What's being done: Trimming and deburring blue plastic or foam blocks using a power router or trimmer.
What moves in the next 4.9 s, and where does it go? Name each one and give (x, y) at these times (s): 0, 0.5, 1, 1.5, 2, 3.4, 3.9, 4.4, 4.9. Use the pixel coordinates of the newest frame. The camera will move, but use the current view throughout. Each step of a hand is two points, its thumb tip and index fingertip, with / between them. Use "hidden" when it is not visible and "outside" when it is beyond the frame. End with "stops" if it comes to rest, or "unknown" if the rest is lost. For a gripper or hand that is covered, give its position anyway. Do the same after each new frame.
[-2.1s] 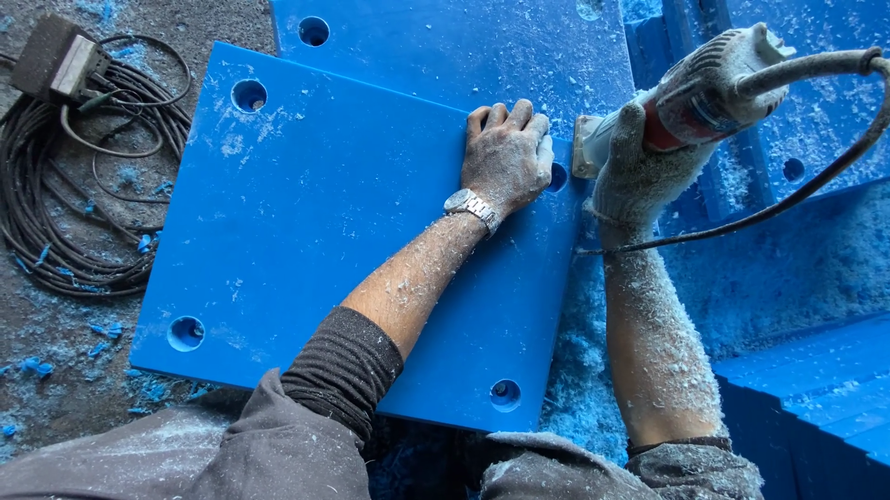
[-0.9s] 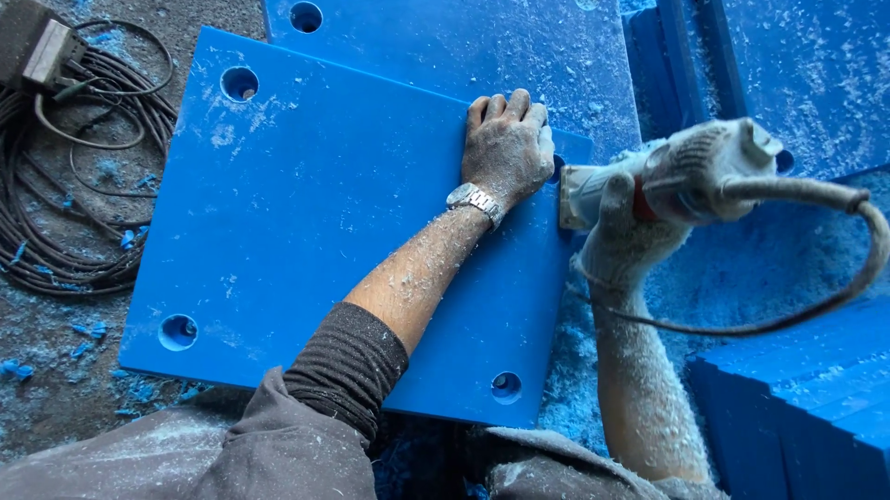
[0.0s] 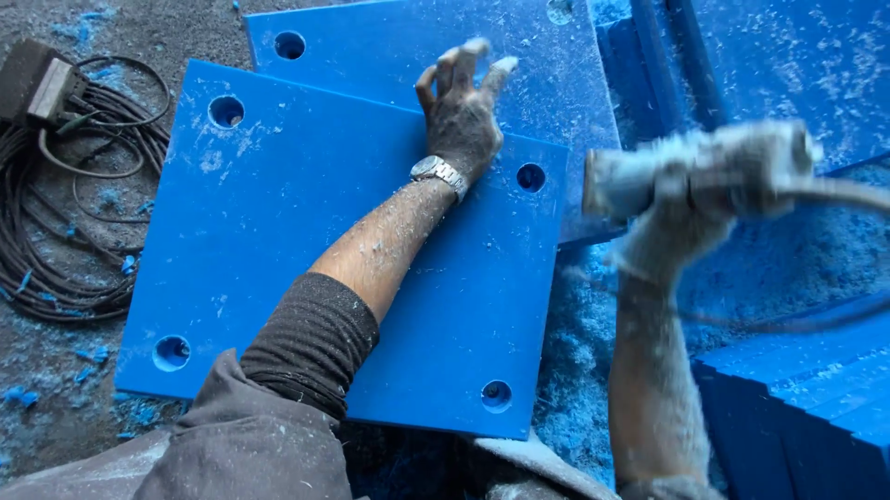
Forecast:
blue plastic panel with corner holes: (345, 251) (358, 265) (416, 173) (403, 177) (405, 177) (400, 185) stops
corded handheld trim router: (695, 176) (726, 342) (742, 380) (640, 359) (626, 355) (642, 347) (642, 343) (641, 337) (642, 333)
left hand: (486, 102)/(512, 81) (555, 286)/(569, 220) (510, 363)/(575, 338) (554, 388)/(534, 299) (549, 382)/(532, 317) (557, 378)/(543, 306) (558, 379)/(534, 302) (548, 378)/(518, 308) (558, 376)/(517, 313)
right hand: (670, 164)/(708, 152) (698, 300)/(743, 289) (712, 354)/(765, 347) (602, 348)/(663, 327) (584, 354)/(633, 320) (555, 373)/(598, 350) (567, 376)/(609, 352) (575, 379)/(617, 353) (577, 389)/(621, 361)

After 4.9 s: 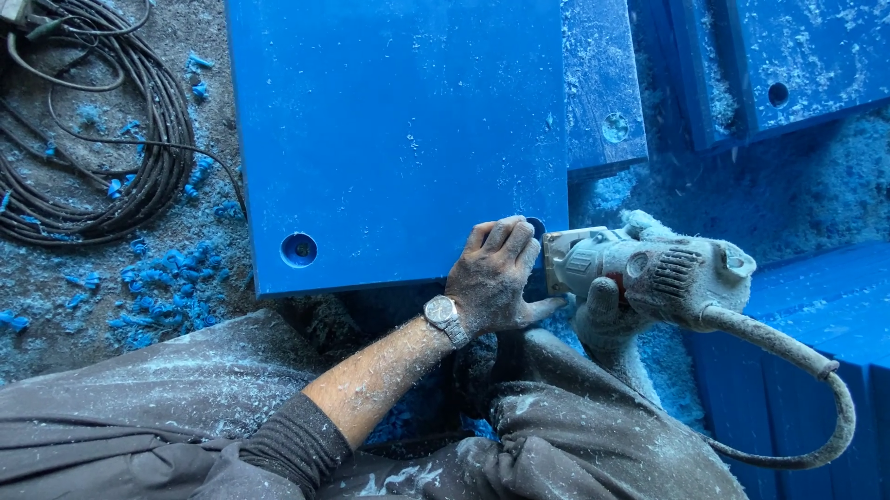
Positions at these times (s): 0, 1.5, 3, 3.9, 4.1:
corded handheld trim router: (647, 272) (645, 249) (646, 217) (648, 196) (650, 191)
right hand: (576, 325)/(621, 300) (597, 261)/(670, 229) (599, 226)/(656, 185) (601, 207)/(652, 171) (602, 198)/(649, 164)

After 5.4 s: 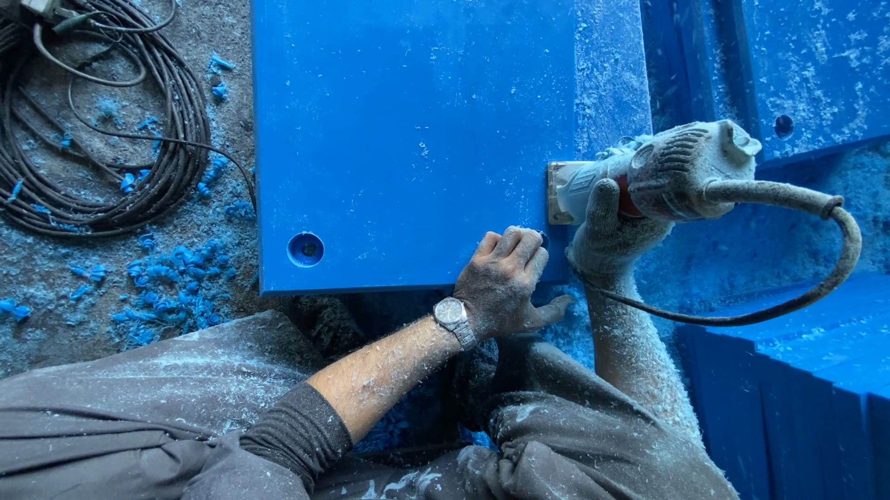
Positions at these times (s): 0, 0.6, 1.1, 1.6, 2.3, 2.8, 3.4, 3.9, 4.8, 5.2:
corded handheld trim router: (649, 178) (651, 164) (651, 148) (647, 188) (632, 178) (634, 182) (639, 177) (642, 165) (649, 139) (651, 131)
left hand: (565, 306)/(534, 258) (565, 304)/(536, 257) (565, 303)/(535, 255) (549, 290)/(532, 259) (547, 290)/(525, 265) (558, 300)/(524, 281) (553, 290)/(525, 281) stops
right hand: (603, 186)/(646, 159) (606, 171)/(645, 151) (604, 155)/(652, 135) (598, 198)/(646, 167) (589, 187)/(633, 164) (586, 191)/(634, 170) (592, 182)/(643, 161) (594, 172)/(643, 153) (599, 152)/(649, 135) (602, 141)/(664, 127)

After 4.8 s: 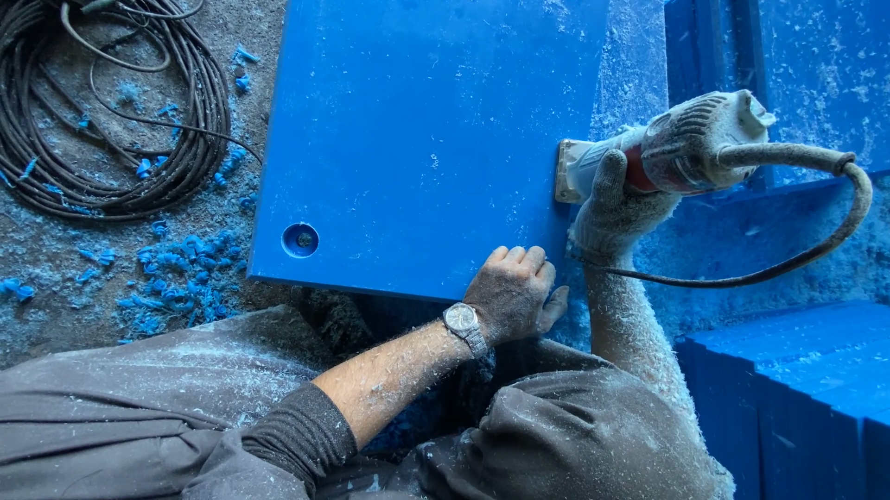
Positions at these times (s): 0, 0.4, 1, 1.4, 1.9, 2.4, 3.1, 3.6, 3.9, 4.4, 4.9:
blue plastic panel with corner holes: (437, 119) (437, 121) (437, 121) (436, 121) (435, 121) (436, 121) (436, 121) (435, 122) (435, 131) (448, 153) (442, 154)
corded handheld trim router: (659, 150) (661, 142) (661, 131) (664, 123) (664, 109) (668, 99) (670, 85) (669, 91) (649, 178) (667, 191) (684, 205)
left hand: (563, 295)/(536, 287) (562, 295)/(535, 286) (562, 296)/(535, 286) (561, 295)/(534, 285) (561, 294)/(533, 285) (561, 296)/(534, 288) (561, 300)/(534, 291) (558, 301)/(531, 291) (545, 328)/(519, 310) (512, 167)/(505, 139) (593, 19)/(581, 19)
right hand: (611, 160)/(659, 147) (614, 150)/(673, 140) (614, 138)/(673, 128) (616, 130)/(679, 118) (619, 116)/(680, 106) (622, 107)/(678, 98) (624, 93)/(687, 84) (620, 104)/(689, 87) (608, 185)/(662, 150) (602, 217)/(645, 162) (639, 204)/(692, 172)

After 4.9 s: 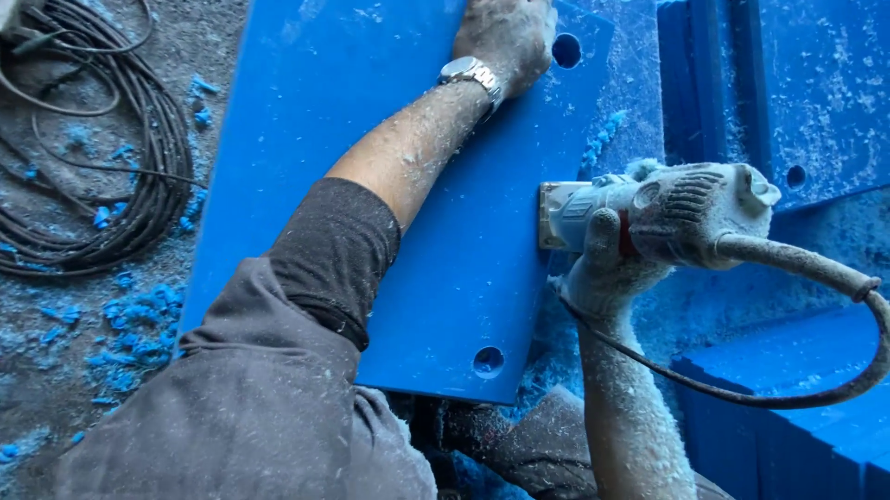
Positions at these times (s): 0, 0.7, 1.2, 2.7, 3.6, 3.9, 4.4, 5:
corded handheld trim router: (656, 214) (658, 198) (664, 189) (682, 148) (692, 124) (695, 113) (697, 104) (701, 89)
left hand: (551, 13)/(540, 16) (538, 31)/(533, 34) (544, 27)/(541, 20) (556, 29)/(551, 13) (557, 25)/(553, 4) (556, 29)/(552, 8) (559, 25)/outside (561, 29)/(551, 6)
right hand: (603, 215)/(664, 176) (603, 194)/(650, 160) (606, 187)/(658, 157) (621, 154)/(692, 124) (635, 130)/(703, 113) (639, 123)/(708, 106) (642, 112)/(708, 94) (644, 101)/(719, 84)

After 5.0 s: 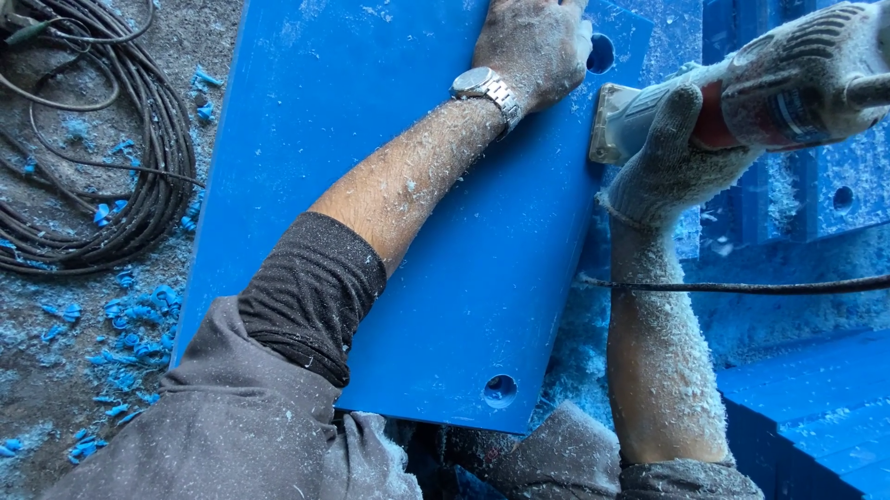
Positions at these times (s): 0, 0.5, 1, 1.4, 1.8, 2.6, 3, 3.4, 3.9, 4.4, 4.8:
blue plastic panel with corner holes: (409, 179) (409, 181) (407, 181) (382, 209) (378, 204) stops
corded handheld trim router: (740, 97) (742, 85) (745, 79) (697, 223) (717, 158) (725, 140) (726, 134) (728, 127) (735, 114) (737, 103) (739, 94)
left hand: (587, 30)/(578, 5) (586, 32)/(576, 12) (585, 29)/outside (573, 74)/(568, 15) (572, 77)/(573, 24) stops
right hand: (677, 109)/(759, 92) (683, 91)/(764, 77) (683, 87)/(760, 70) (639, 223)/(692, 174) (661, 160)/(727, 131) (668, 141)/(739, 111) (669, 141)/(741, 110) (681, 128)/(740, 108) (684, 118)/(748, 102) (692, 103)/(755, 97) (696, 93)/(765, 84)

